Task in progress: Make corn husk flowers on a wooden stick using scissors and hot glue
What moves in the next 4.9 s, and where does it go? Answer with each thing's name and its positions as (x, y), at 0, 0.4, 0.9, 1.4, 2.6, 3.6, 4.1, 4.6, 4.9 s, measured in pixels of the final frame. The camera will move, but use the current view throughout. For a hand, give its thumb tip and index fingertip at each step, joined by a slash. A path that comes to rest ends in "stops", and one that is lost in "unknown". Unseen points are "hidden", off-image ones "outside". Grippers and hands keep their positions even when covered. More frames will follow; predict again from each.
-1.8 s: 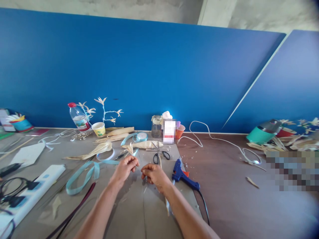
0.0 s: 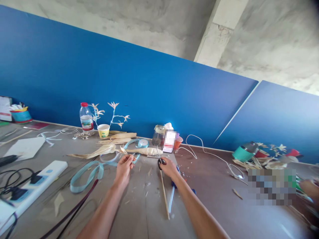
black-handled scissors: (161, 160) (151, 179) (138, 171) (139, 168) (142, 168) (152, 163) (157, 161) stops
small corn husk flower: (124, 151) (121, 156) (135, 161) (137, 159) (136, 159) (136, 157) (136, 156) stops
right hand: (161, 164)/(159, 160) (149, 184)/(147, 176) (138, 176)/(137, 169) (140, 174)/(139, 168) (143, 172)/(142, 166) (156, 167)/(154, 161) (155, 168)/(156, 158) (156, 166)/(156, 160) (155, 161)/(152, 163)

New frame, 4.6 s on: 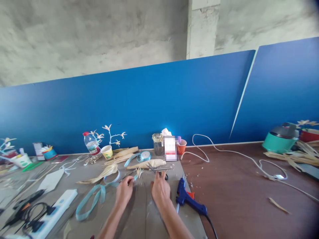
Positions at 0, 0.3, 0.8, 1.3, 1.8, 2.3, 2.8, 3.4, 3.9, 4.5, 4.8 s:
left hand: (132, 179)/(134, 179) (128, 159)/(130, 162) (134, 156)/(136, 158) (141, 177)/(142, 179) (150, 190)/(149, 194) (144, 189)/(146, 188) (140, 186)/(142, 181) (128, 180)/(129, 179) unknown
right hand: (156, 181)/(156, 174) (152, 176)/(150, 179) (153, 176)/(150, 173) (150, 174)/(147, 179) (152, 175)/(153, 178) (162, 186)/(165, 184) (161, 183)/(163, 179) (142, 194)/(141, 192) (149, 188)/(150, 189) (151, 184)/(151, 188) (151, 185)/(150, 189)

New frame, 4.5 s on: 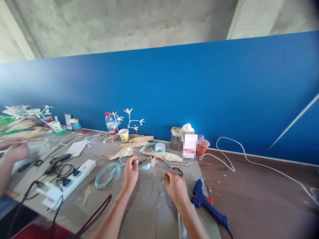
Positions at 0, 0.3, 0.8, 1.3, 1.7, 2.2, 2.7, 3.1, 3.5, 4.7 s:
large pointed corn husk: (120, 154) (120, 154) (112, 155) (157, 172) (164, 160) (157, 157) (160, 159) (161, 160) (163, 158) (148, 162)
left hand: (137, 161)/(138, 159) (132, 156)/(134, 154) (124, 152)/(129, 151) (161, 188)/(168, 188) (155, 167)/(157, 163) (162, 169)/(164, 169) (160, 169)/(162, 167) (157, 166)/(159, 165) (161, 171)/(162, 170) (157, 167)/(157, 166)
right hand: (166, 176)/(165, 179) (165, 176)/(164, 179) (165, 176)/(165, 179) (176, 166)/(161, 174) (167, 170)/(166, 167) (166, 172)/(166, 174) (169, 169)/(169, 171) (164, 172)/(165, 174) (163, 175)/(162, 172) (162, 181)/(159, 182)

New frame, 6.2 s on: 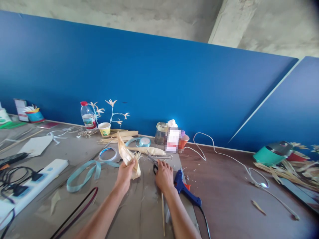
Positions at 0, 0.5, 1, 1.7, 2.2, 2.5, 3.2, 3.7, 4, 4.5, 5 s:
black-handled scissors: (157, 165) (155, 163) (148, 167) (155, 166) (154, 167) (146, 172) (159, 166) (158, 165) (158, 166) (160, 168) (155, 184)
large pointed corn husk: (128, 156) (126, 154) (127, 152) (138, 153) (133, 146) (127, 144) (140, 152) (141, 152) (137, 152) (134, 152) (118, 146)
left hand: (137, 159)/(136, 159) (138, 160)/(136, 157) (136, 160)/(134, 158) (147, 166)/(145, 163) (139, 161)/(137, 162) (134, 158)/(132, 156) (145, 164)/(146, 163) (146, 165)/(145, 163) (146, 165)/(146, 164) (143, 164)/(143, 162) (128, 157)/(129, 155)
right hand: (161, 170)/(157, 161) (154, 162)/(153, 158) (142, 170)/(146, 162) (149, 169)/(153, 162) (146, 167)/(148, 163) (138, 172)/(140, 166) (150, 165)/(154, 160) (149, 165)/(153, 160) (147, 165)/(152, 161) (147, 165)/(152, 160) (156, 186)/(144, 186)

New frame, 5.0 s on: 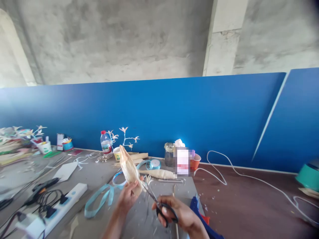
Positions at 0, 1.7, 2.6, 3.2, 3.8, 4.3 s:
black-handled scissors: (158, 204) (142, 202) (144, 201) (146, 201) (154, 192) (157, 189)
large pointed corn husk: (130, 168) (130, 168) (128, 168) (127, 167) (141, 169) (144, 171)
right hand: (162, 208)/(153, 211) (144, 203)/(142, 203) (143, 204)/(143, 203) (146, 202)/(146, 203) (151, 192)/(154, 186) (154, 192)/(160, 185)

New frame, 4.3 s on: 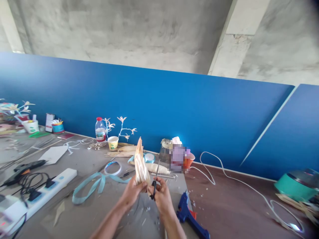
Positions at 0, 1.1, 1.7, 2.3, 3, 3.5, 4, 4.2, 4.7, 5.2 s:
black-handled scissors: (155, 183) (142, 188) (142, 188) (142, 188) (146, 192) (151, 189) (159, 186) (159, 187) (149, 194) (145, 196)
large pointed corn husk: (141, 164) (134, 163) (139, 166) (128, 162) (133, 163) (140, 165) (143, 166) (145, 167) (133, 162) (131, 161)
left hand: (150, 182)/(148, 180) (145, 176)/(146, 176) (147, 180)/(148, 181) (141, 173)/(142, 172) (145, 177)/(147, 173) (145, 179)/(145, 179) (150, 184)/(149, 184) (152, 186)/(152, 184) (139, 175)/(139, 174) (138, 175)/(138, 173)
right hand: (149, 185)/(155, 178) (166, 174)/(167, 166) (172, 171)/(176, 159) (153, 184)/(148, 182) (145, 192)/(143, 182) (146, 191)/(149, 183) (151, 188)/(154, 182) (151, 189)/(154, 183) (146, 201)/(145, 194) (142, 204)/(141, 198)

